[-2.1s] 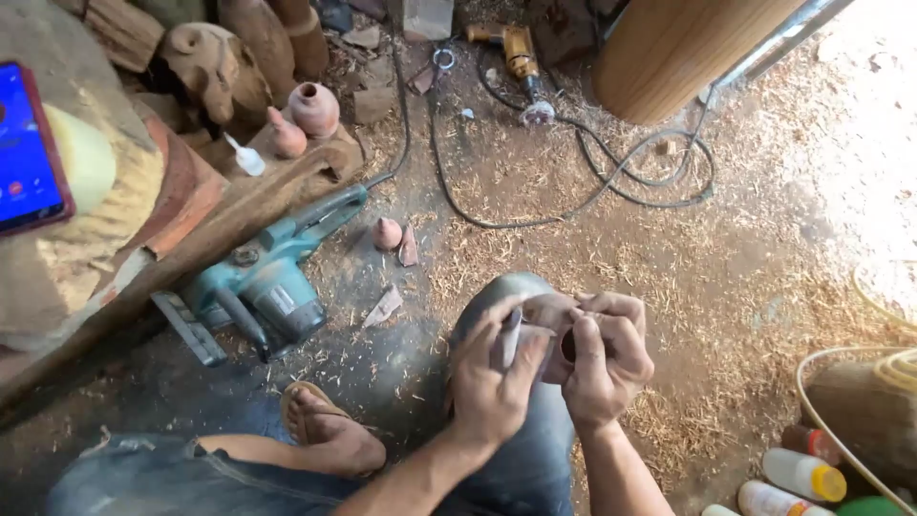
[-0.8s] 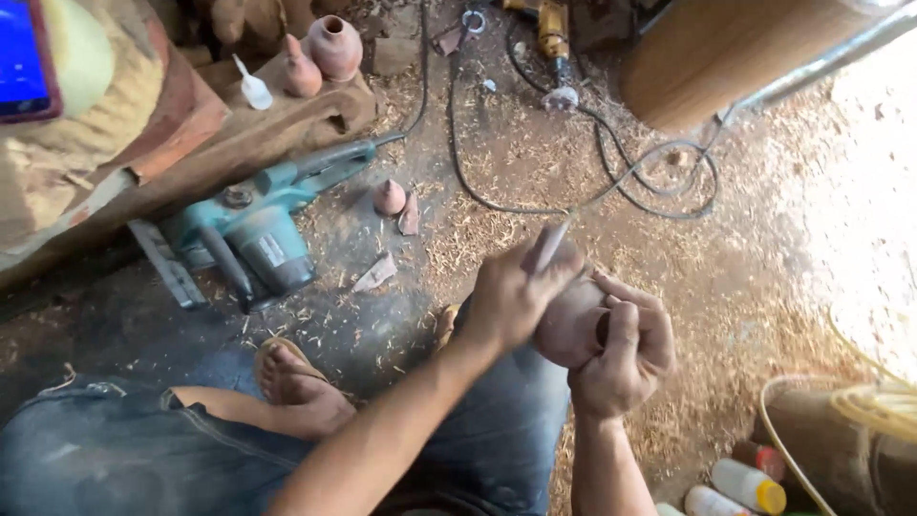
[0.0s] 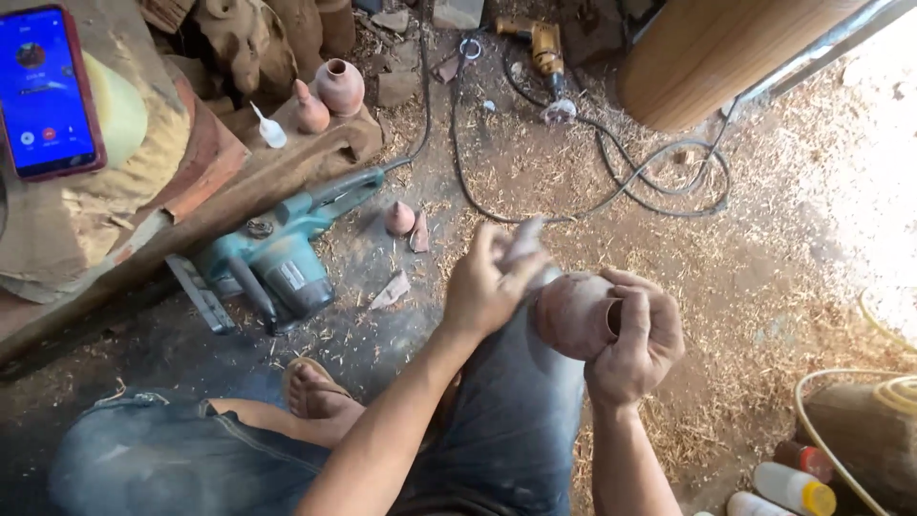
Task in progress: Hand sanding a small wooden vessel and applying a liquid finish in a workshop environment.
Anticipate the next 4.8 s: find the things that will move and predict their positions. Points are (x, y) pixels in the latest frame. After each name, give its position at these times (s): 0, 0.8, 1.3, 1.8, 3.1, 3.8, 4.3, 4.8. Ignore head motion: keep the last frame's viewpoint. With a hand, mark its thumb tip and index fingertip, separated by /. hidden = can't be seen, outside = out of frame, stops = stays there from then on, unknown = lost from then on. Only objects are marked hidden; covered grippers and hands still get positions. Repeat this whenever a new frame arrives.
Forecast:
small round wooden vessel: (580, 315) (578, 311) (578, 300) (573, 305) (564, 305) (564, 297) (570, 301) (562, 300)
folded piece of sandpaper: (524, 247) (524, 280) (550, 285) (535, 256) (534, 247) (542, 289) (547, 287) (535, 279)
left hand: (548, 257)/(515, 249) (529, 289)/(532, 308) (561, 296)/(568, 272) (551, 263)/(536, 291) (550, 260)/(531, 284) (566, 305)/(546, 326) (576, 301)/(549, 314) (560, 276)/(539, 300)
right hand: (642, 289)/(617, 294) (611, 305)/(604, 286) (596, 287)/(604, 286) (588, 287)/(594, 285) (581, 290)/(591, 285) (588, 279)/(590, 271) (597, 277)/(587, 263) (583, 282)/(581, 270)

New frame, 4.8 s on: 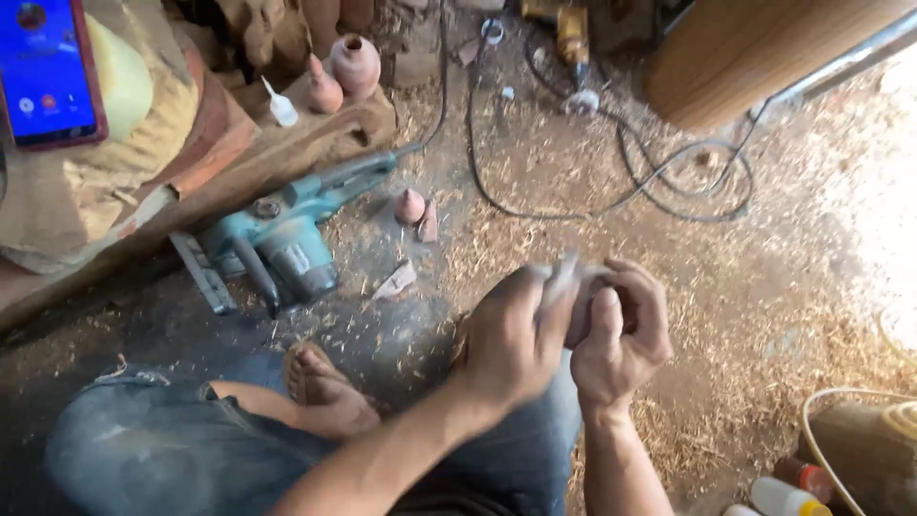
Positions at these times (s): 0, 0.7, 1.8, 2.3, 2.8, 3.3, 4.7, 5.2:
small round wooden vessel: (583, 305) (584, 307) (597, 313) (604, 305) (600, 312) (592, 299) (577, 305) (588, 299)
folded piece of sandpaper: (559, 284) (559, 295) (573, 252) (567, 268) (568, 284) (562, 261) (567, 204) (570, 258)
left hand: (585, 283)/(561, 305) (586, 291)/(570, 313) (575, 263)/(569, 283) (585, 280)/(569, 302) (588, 290)/(568, 310) (582, 271)/(556, 296) (578, 218)/(553, 240) (578, 258)/(562, 286)
right hand: (607, 289)/(605, 275) (601, 290)/(599, 280) (639, 312)/(631, 280) (630, 294)/(631, 271) (633, 305)/(622, 279) (612, 283)/(613, 266) (587, 305)/(587, 272) (606, 283)/(603, 267)

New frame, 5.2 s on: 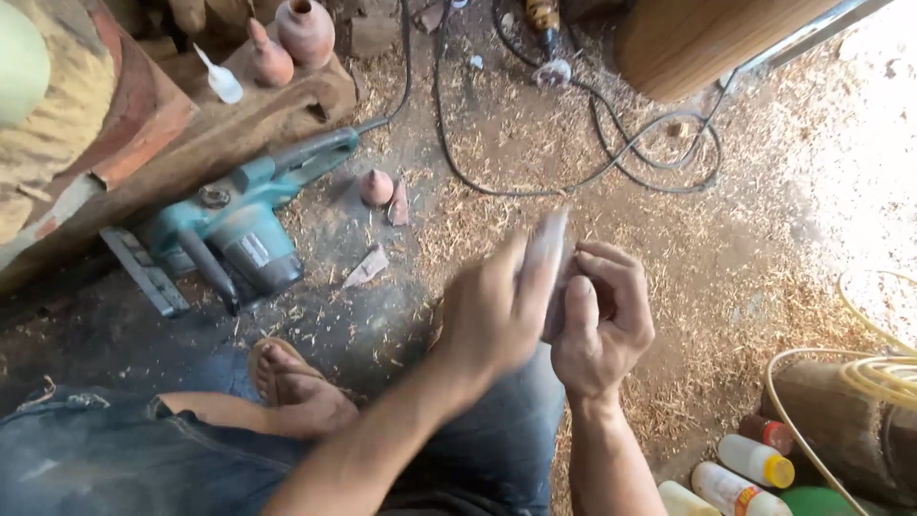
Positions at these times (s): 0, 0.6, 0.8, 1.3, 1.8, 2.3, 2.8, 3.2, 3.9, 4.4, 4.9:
small round wooden vessel: (563, 292) (553, 296) (552, 301) (559, 296) (557, 301) (545, 295) stops
folded piece of sandpaper: (546, 252) (535, 229) (524, 269) (497, 198) (511, 257) (553, 255) (525, 263) (536, 238) (515, 255) (536, 241) (527, 218)
left hand: (556, 254)/(537, 281) (550, 240)/(523, 264) (531, 280)/(524, 292) (512, 218)/(492, 225) (495, 247)/(520, 251) (539, 264)/(540, 279) (532, 277)/(513, 288) (534, 243)/(529, 265) (530, 259)/(522, 291) (537, 236)/(528, 287) (534, 209)/(515, 256)
right hand: (581, 276)/(578, 258) (579, 270)/(573, 259) (580, 273)/(570, 261) (602, 273)/(589, 256) (605, 287)/(585, 253) (581, 274)/(573, 264) (582, 272)/(577, 256) (579, 272)/(574, 256) (583, 278)/(576, 258) (579, 279)/(571, 258) (570, 277)/(566, 261)

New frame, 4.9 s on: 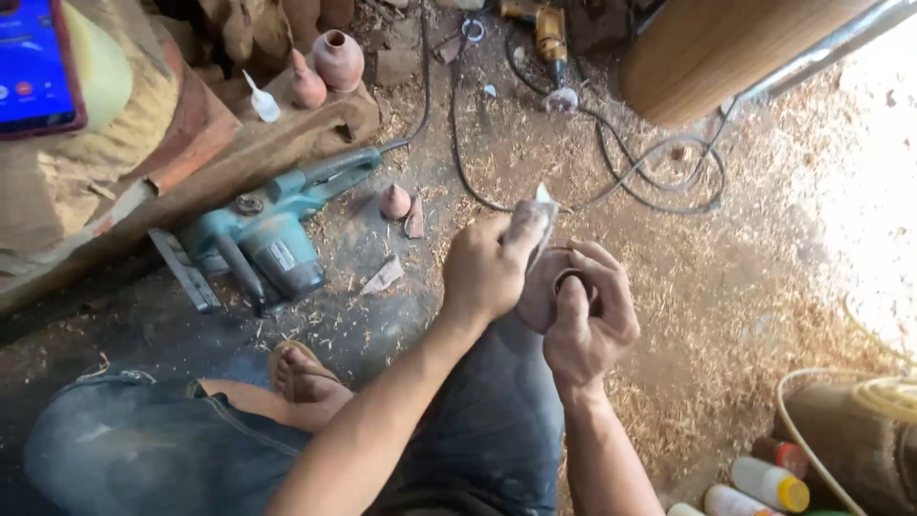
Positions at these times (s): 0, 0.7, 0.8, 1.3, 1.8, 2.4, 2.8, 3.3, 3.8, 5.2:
small round wooden vessel: (552, 291) (568, 292) (563, 292) (565, 294) (569, 298) (566, 285) (570, 291) (586, 313) (566, 308) (545, 303)
folded piece of sandpaper: (534, 222) (540, 282) (536, 236) (547, 265) (548, 271) (542, 279) (548, 257) (525, 301) (539, 271) (534, 235)
left hand: (540, 213)/(522, 258) (564, 281)/(539, 324) (536, 232)/(528, 285) (549, 259)/(529, 311) (554, 258)/(538, 319) (563, 290)/(537, 314) (549, 259)/(536, 290) (526, 290)/(525, 329) (565, 267)/(529, 308) (538, 231)/(508, 272)
right hand: (573, 278)/(570, 263) (603, 277)/(585, 258) (599, 279)/(586, 259) (594, 288)/(580, 263) (598, 289)/(582, 267) (600, 272)/(580, 262) (604, 278)/(593, 268) (632, 326)/(621, 284) (589, 298)/(586, 271) (576, 288)/(565, 264)

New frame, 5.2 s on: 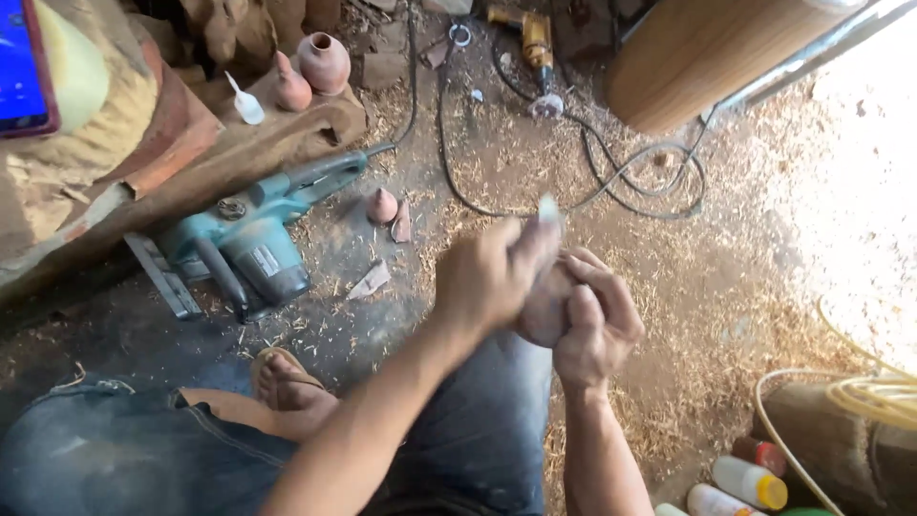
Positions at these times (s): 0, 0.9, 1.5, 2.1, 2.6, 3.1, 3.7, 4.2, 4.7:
small round wooden vessel: (549, 301) (481, 338) (495, 348) (555, 312) (557, 292) (562, 289) (559, 291) (559, 289) (538, 293)
folded piece of sandpaper: (540, 234) (410, 333) (450, 315) (506, 276) (541, 276) (549, 280) (541, 261) (543, 277) (473, 252)
left hand: (545, 229)/(512, 270) (380, 307)/(448, 282) (437, 277)/(483, 288) (513, 264)/(509, 298) (566, 257)/(534, 292) (570, 272)/(533, 302) (558, 265)/(517, 303) (557, 281)/(525, 304) (477, 227)/(486, 249)
right hand: (580, 287)/(568, 264) (466, 425)/(500, 293) (535, 320)/(506, 299) (562, 332)/(603, 283) (583, 280)/(597, 260) (582, 274)/(591, 259) (588, 279)/(599, 262) (582, 287)/(594, 268) (567, 300)/(588, 271)

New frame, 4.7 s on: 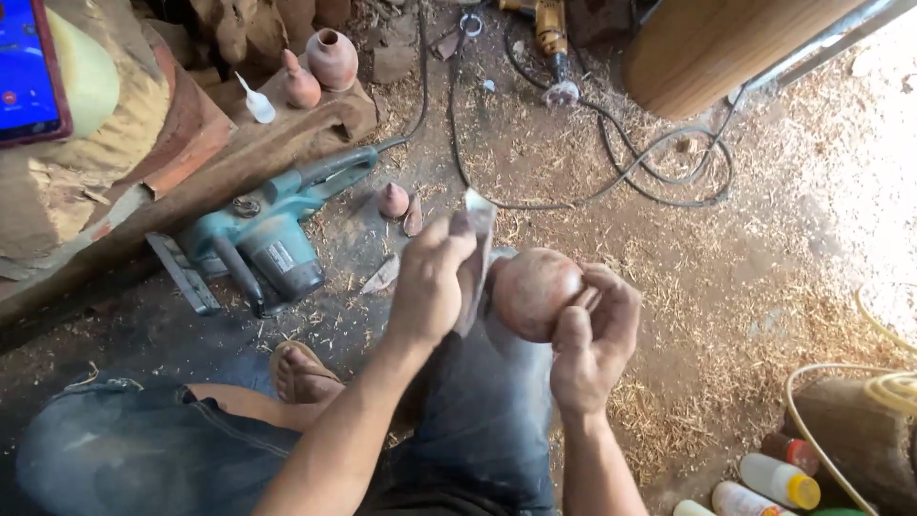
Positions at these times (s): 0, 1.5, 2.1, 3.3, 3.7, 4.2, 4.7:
small round wooden vessel: (542, 294) (537, 282) (543, 278) (536, 277) stops
folded piece of sandpaper: (473, 255) (517, 214) (522, 215) (518, 211) (508, 254) (508, 222) (508, 245)
left hand: (475, 230)/(486, 252) (514, 212)/(504, 250) (526, 221)/(510, 256) (521, 217)/(501, 250) (521, 258)/(505, 295) (513, 226)/(507, 246) (508, 243)/(501, 284)
right hand: (570, 300)/(590, 270) (539, 269)/(553, 246) (564, 265)/(568, 242) (549, 266)/(555, 241) stops

